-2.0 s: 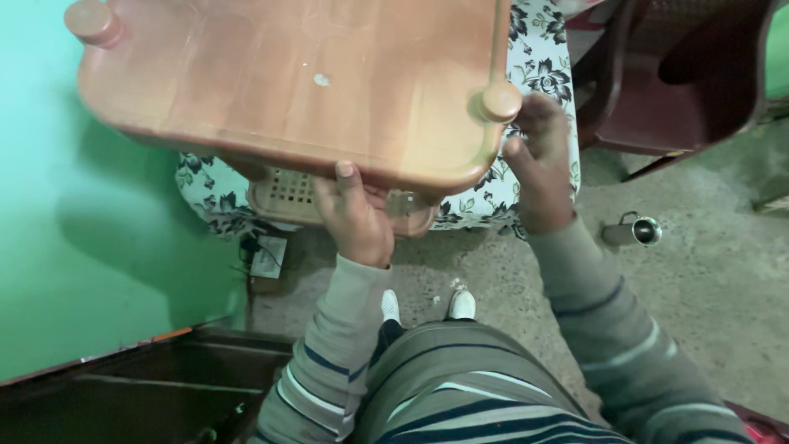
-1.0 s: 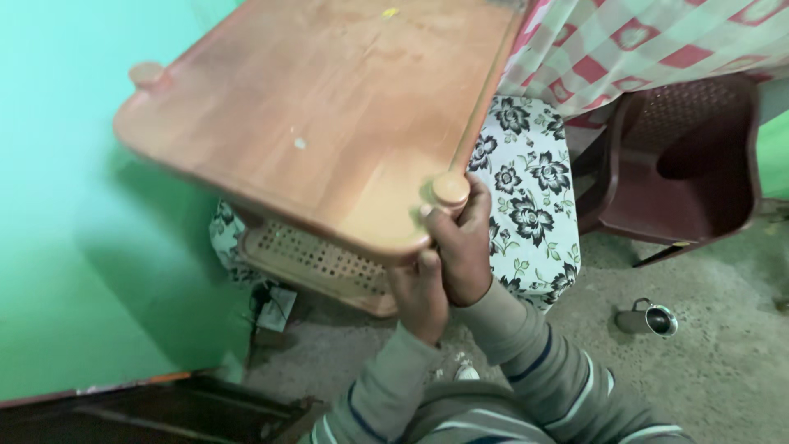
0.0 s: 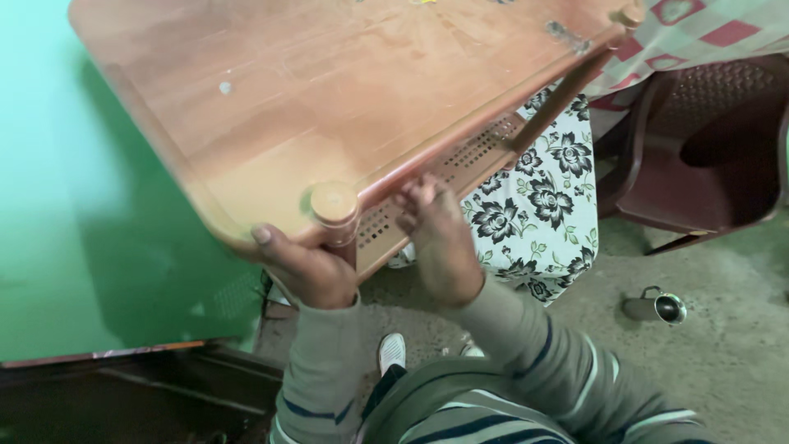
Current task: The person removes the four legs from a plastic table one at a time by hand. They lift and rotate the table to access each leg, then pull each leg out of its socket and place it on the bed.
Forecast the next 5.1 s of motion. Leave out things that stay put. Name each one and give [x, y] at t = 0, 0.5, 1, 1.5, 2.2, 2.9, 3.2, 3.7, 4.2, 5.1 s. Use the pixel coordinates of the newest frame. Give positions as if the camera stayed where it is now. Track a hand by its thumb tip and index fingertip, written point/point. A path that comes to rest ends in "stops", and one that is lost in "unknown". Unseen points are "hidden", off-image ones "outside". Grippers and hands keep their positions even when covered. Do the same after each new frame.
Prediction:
brown plastic tabletop: [357, 55] [355, 4] outside [418, 0] [405, 5] outside outside [325, 0] [319, 6] [331, 19]
perforated table shelf with legs: [425, 191] [372, 171] [381, 140] [402, 140] [383, 153] [351, 134] [347, 136] [312, 138] [315, 135] [329, 140]
left hand: [256, 233]/[229, 194] [181, 167]/[214, 130] [147, 85]/[182, 63] [154, 65]/[185, 49] [116, 78]/[143, 59] [143, 85]/[167, 70] [151, 93]/[179, 80] [224, 139]/[231, 126] [243, 147]/[236, 117] [266, 142]/[250, 114]
right hand: [427, 188]/[417, 179] [397, 111]/[390, 118] [362, 95]/[360, 103] [361, 95]/[355, 100] [328, 121]/[311, 129] [320, 114]/[306, 127] [325, 112]/[316, 128] [244, 112]/[233, 133] [243, 114]/[243, 121] [252, 114]/[258, 119]

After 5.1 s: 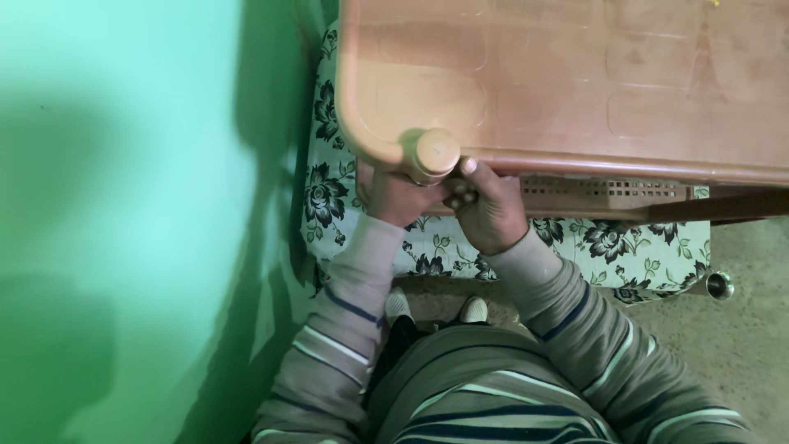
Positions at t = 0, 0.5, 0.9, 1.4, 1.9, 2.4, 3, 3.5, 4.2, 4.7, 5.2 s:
brown plastic tabletop: [604, 62] [596, 62] [606, 58] [630, 52] [656, 53] [669, 62] [659, 69] [660, 94] [640, 65] [609, 45] [636, 48]
perforated table shelf with legs: [542, 195] [544, 189] [547, 183] [551, 188] [560, 191] [563, 197] [564, 193] [567, 212] [579, 198] [544, 193] [559, 186]
left hand: [460, 184]/[440, 146] [443, 181]/[429, 135] [466, 157]/[451, 147] [455, 159]/[442, 136] [460, 158]/[448, 139] [460, 153]/[441, 130] [447, 165]/[421, 133] [543, 220]/[521, 197] [703, 199]/[698, 194] [756, 223]/[751, 218] [780, 224]/[782, 203]
right hand: [470, 164]/[465, 163] [472, 148]/[472, 162] [486, 142]/[485, 152] [480, 141]/[474, 153] [479, 143]/[476, 154] [488, 150]/[483, 159] [506, 165]/[494, 179] [619, 186]/[597, 192] [777, 204]/[753, 203] outside outside

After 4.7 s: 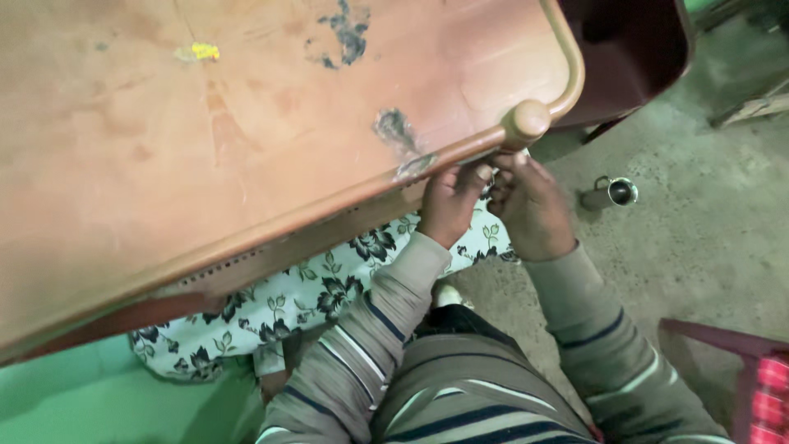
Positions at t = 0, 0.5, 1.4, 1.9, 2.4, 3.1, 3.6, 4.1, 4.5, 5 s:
brown plastic tabletop: [234, 99] [256, 89] [267, 100] [268, 90] [262, 89] [263, 101] [271, 87] [270, 90] [280, 100] [269, 104]
perforated table shelf with legs: [284, 253] [307, 230] [337, 237] [328, 232] [324, 240] [327, 246] [324, 234] [324, 253] [337, 267] [335, 265]
left hand: [487, 167]/[490, 160] [515, 151]/[511, 129] [537, 145]/[520, 122] [538, 149]/[540, 129] [537, 137]/[528, 121] [528, 136]/[526, 109] [527, 161]/[541, 127] [530, 163]/[542, 133] [545, 145]/[547, 128] [532, 164]/[516, 151]
right hand: [522, 157]/[500, 163] [552, 93]/[524, 108] [554, 104]/[541, 114] [553, 106]/[541, 121] [550, 103]/[548, 119] [552, 105]/[539, 117] [553, 107]/[536, 119] [561, 108]/[543, 125] [570, 103]/[561, 119] [540, 161]/[533, 111]

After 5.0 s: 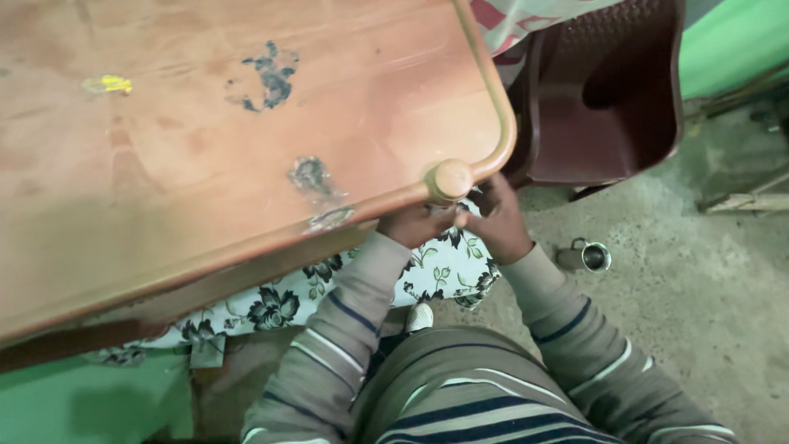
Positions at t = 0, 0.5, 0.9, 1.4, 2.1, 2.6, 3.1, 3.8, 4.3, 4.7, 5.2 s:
brown plastic tabletop: [191, 111] [190, 128] [198, 126] [205, 117] [210, 109] [217, 111] [212, 106] [208, 110] [209, 97] [189, 96] [181, 91]
perforated table shelf with legs: [240, 281] [240, 276] [250, 265] [250, 255] [257, 244] [253, 248] [254, 246] [252, 245] [244, 242] [244, 241] [218, 254]
left hand: [463, 217]/[454, 201] [397, 191]/[404, 182] [392, 181]/[398, 177] [378, 172]/[392, 162] [388, 167]/[393, 161] [385, 164]/[397, 160] [385, 159]/[412, 147] [383, 159]/[396, 154] [376, 148]/[400, 134] [351, 157]/[366, 146] [372, 160]/[385, 148]
right hand: [456, 217]/[465, 167] [410, 200]/[415, 180] [405, 174]/[416, 168] [408, 178]/[410, 166] [405, 165]/[445, 143] [410, 166]/[428, 145] [411, 179]/[416, 154] [406, 162]/[428, 138] [414, 184]/[414, 154] [405, 194]/[414, 157] [527, 122]/[477, 97]

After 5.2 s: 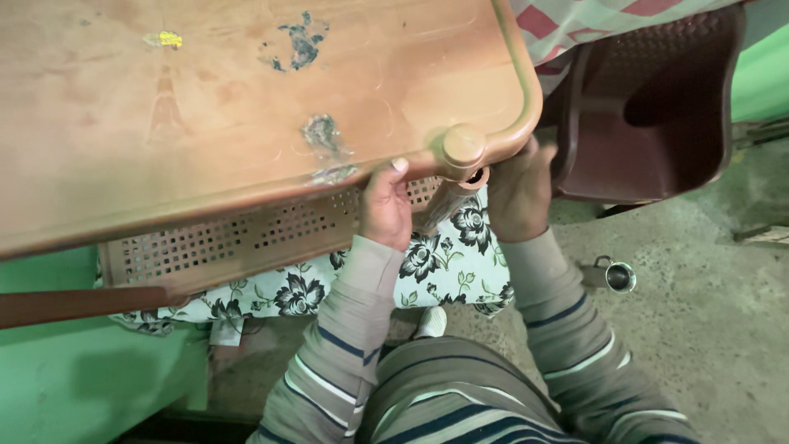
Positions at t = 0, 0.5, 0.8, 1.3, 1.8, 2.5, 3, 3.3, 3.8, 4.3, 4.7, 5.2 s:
brown plastic tabletop: [222, 86] [199, 73] [187, 68] [189, 73] [230, 93] [289, 94] [316, 86] [342, 105] [419, 125] [466, 144] [490, 115] [558, 124]
left hand: [397, 163]/[411, 152] [338, 165]/[342, 150] [266, 174]/[278, 152] [278, 173]/[272, 186] [319, 198]/[319, 209] [408, 211]/[388, 177] [317, 204]/[336, 171] [360, 197]/[346, 167] [488, 223]/[461, 190] [593, 225]/[550, 200] [572, 200]/[525, 181] [632, 178]/[607, 157]
right hand: [556, 136]/[506, 107] [515, 114]/[502, 90] [518, 123]/[509, 104] [545, 126]/[524, 110] [566, 153]/[548, 140] [509, 219]/[459, 184] [509, 226]/[506, 223] [528, 236]/[517, 201] [547, 231]/[511, 211] [575, 224]/[547, 212] [548, 219]/[537, 213] [584, 198]/[558, 184]

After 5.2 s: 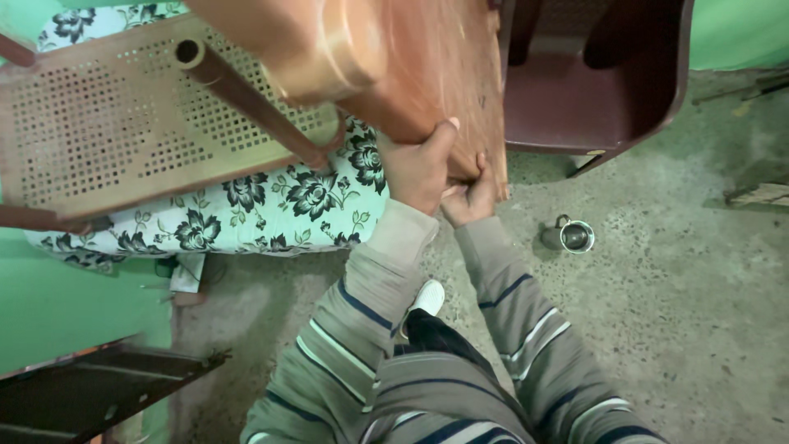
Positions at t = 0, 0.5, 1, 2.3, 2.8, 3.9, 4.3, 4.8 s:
brown plastic tabletop: [407, 68] [372, 63] [439, 52] [466, 72] [476, 85] [466, 110] [462, 115] [457, 116]
left hand: [450, 121]/[428, 99] [444, 136]/[416, 114] [496, 138]/[486, 123] [490, 124]/[485, 113] [489, 141]/[483, 131] [479, 170]/[460, 163] [480, 178]/[463, 168] [467, 175]/[459, 169]
right hand: [480, 152]/[457, 139] [467, 153]/[447, 153] [495, 137]/[475, 128] [482, 154]/[468, 148] [485, 167]/[474, 160] [478, 189]/[466, 191] [475, 200]/[466, 203] [468, 195]/[464, 197]

